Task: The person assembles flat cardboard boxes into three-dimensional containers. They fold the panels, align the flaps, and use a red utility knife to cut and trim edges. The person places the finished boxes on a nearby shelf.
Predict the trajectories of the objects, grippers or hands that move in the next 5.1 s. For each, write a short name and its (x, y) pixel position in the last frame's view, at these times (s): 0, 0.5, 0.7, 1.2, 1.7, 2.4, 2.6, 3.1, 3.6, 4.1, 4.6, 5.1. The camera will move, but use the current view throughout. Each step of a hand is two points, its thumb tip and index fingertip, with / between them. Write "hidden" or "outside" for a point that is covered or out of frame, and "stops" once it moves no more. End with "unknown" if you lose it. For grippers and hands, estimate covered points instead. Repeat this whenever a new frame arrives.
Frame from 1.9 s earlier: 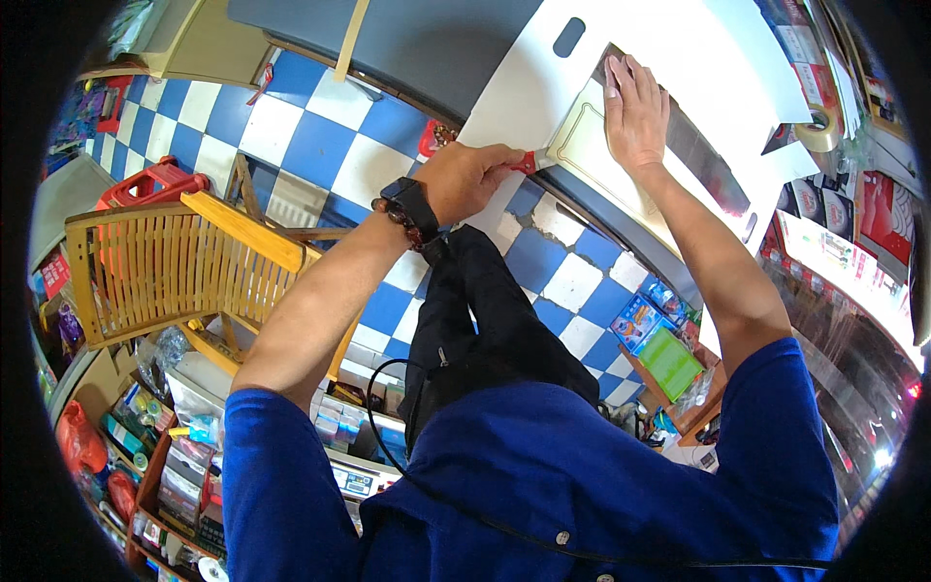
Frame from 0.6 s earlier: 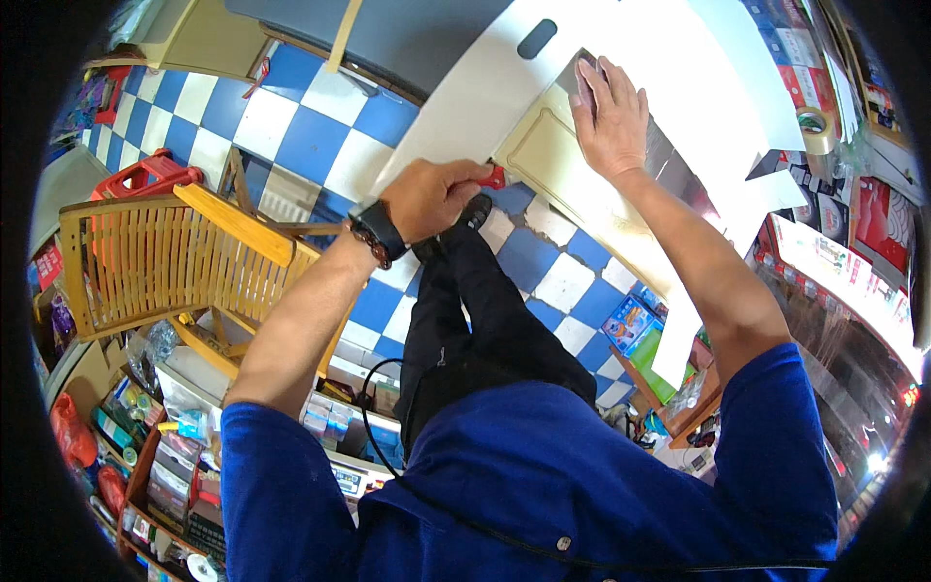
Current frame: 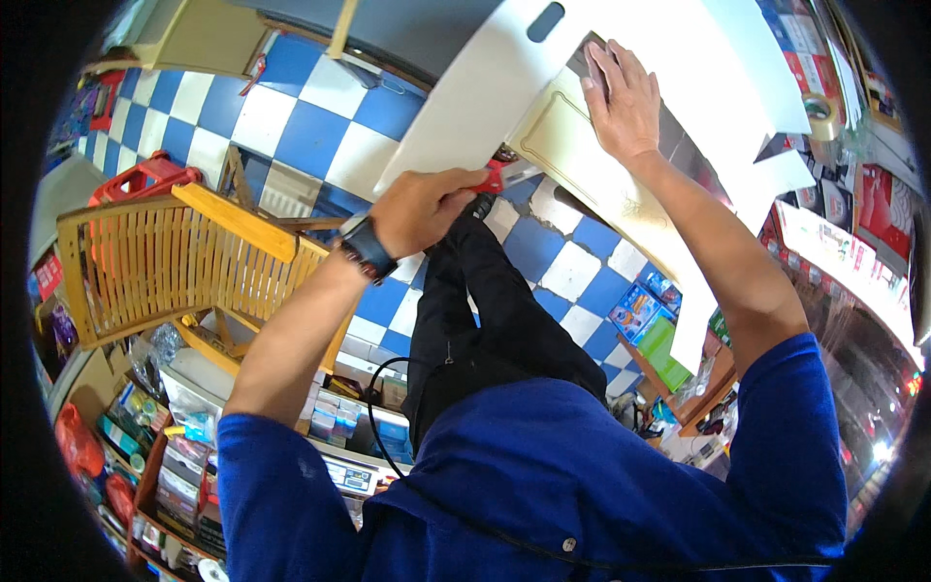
red-handled knife: (499, 176) (504, 188) (534, 186) (546, 190) (523, 184) (549, 200) (551, 205) (592, 216) (604, 219) (562, 212) (566, 239) (575, 246)
cream and brown printed cardboard panel: (608, 172) (609, 164) (613, 165) (617, 164) (613, 160) (614, 158) (611, 153) (614, 155) (619, 153) (605, 165) stops
left hand: (469, 195)/(483, 176) (475, 202)/(486, 184) (509, 198)/(524, 178) (522, 209)/(534, 190) (495, 192)/(502, 172) (526, 212)/(536, 187) (538, 218)/(546, 196) (575, 228)/(584, 206) (589, 230)/(593, 208) (536, 219)/(543, 200) (544, 254)/(550, 231) (557, 264)/(562, 243)
right hand: (588, 83)/(595, 49) (588, 80)/(596, 48) (591, 81)/(599, 48) (594, 83)/(602, 50) (601, 85)/(598, 51) (631, 91)/(623, 61) (630, 91)/(622, 59) (629, 91)/(621, 61) (632, 87)/(627, 58) (632, 119)/(627, 87) stops

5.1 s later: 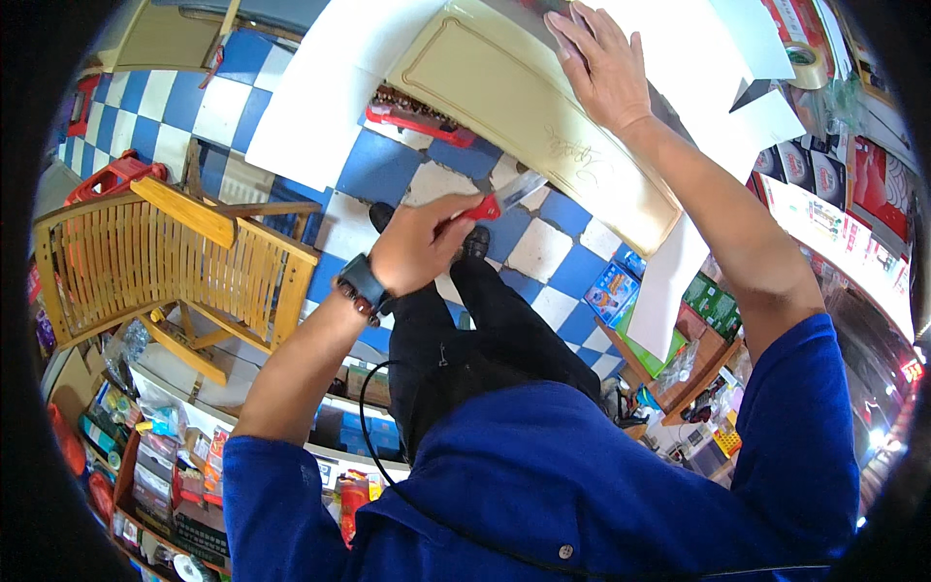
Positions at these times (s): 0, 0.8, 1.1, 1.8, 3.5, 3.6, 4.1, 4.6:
red-handled knife: (496, 204) (513, 211) (551, 198) (533, 211) (594, 231) (596, 229) (564, 229) (577, 229)
cream and brown printed cardboard panel: (538, 113) (535, 104) (542, 111) (550, 113) (554, 105) (560, 105) (548, 104) (548, 95)
left hand: (473, 225)/(481, 201) (486, 228)/(497, 204) (531, 206)/(539, 185) (506, 226)/(519, 201) (570, 247)/(576, 227) (577, 240)/(584, 221) (538, 241)/(550, 218) (554, 243)/(566, 219)
right hand: (565, 55)/(556, 22) (567, 49)/(563, 16) (565, 46)/(561, 12) (596, 81)/(593, 47) (606, 69)/(609, 39) (609, 69)/(611, 41) (632, 124)/(631, 92) (631, 124)/(632, 93)

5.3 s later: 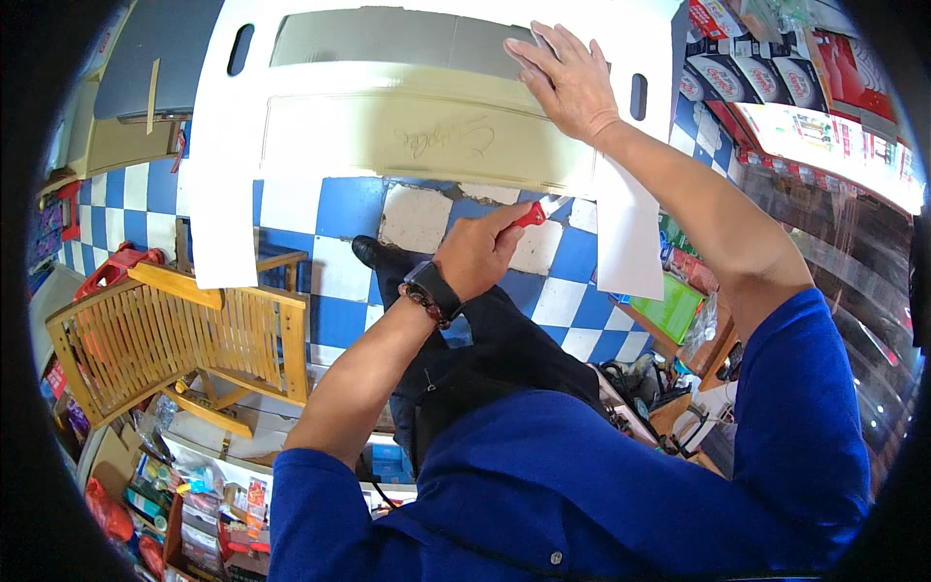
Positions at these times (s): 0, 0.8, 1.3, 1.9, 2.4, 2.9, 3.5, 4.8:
red-handled knife: (540, 212) (531, 207) (507, 222) (520, 210) (520, 227) (332, 299) (267, 245) (295, 204)
cream and brown printed cardboard panel: (429, 105) (425, 81) (428, 79) (421, 87) (420, 83) (408, 65) (425, 21) hidden
white flattened cardboard box with handle holes: (480, 7) (480, 7) (480, 7) (480, 7) (480, 7) (480, 7) (480, 7) (422, 22)
left hand: (518, 228)/(526, 203) (512, 225)/(522, 197) (483, 239)/(495, 211) (498, 227)/(509, 200) (494, 246)/(506, 222) (329, 333)/(330, 310) (258, 288)/(258, 257) (287, 255)/(287, 230)
right hand: (526, 69)/(512, 40) (529, 58)/(515, 28) (531, 55)/(518, 26) (524, 55)/(513, 26) (523, 51)/(510, 23) (507, 66)/(531, 15) (528, 11)/(528, 13) outside

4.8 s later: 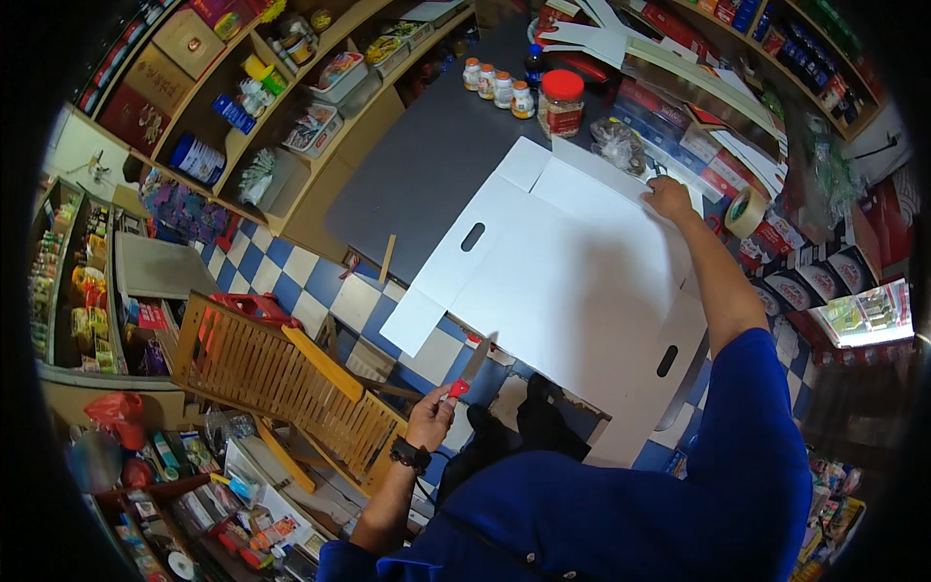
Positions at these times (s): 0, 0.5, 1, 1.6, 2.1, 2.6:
red-handled knife: (467, 375) (432, 399) (354, 395) (329, 357) (386, 421) hidden
white flattened cardboard box with handle holes: (560, 276) (540, 268) (568, 279) (456, 400) (440, 360) (479, 342)
left hand: (453, 399)/(457, 386) (416, 423)/(425, 412) (358, 429)/(356, 421) (356, 359)/(346, 344) (387, 382)/(386, 381) (437, 408)/(430, 411)
right hand: (641, 198)/(650, 184) (707, 167)/(708, 164) (856, 206)/(851, 194) (481, 280)/(550, 196) (303, 253)/(309, 229) (321, 286)/(321, 281)

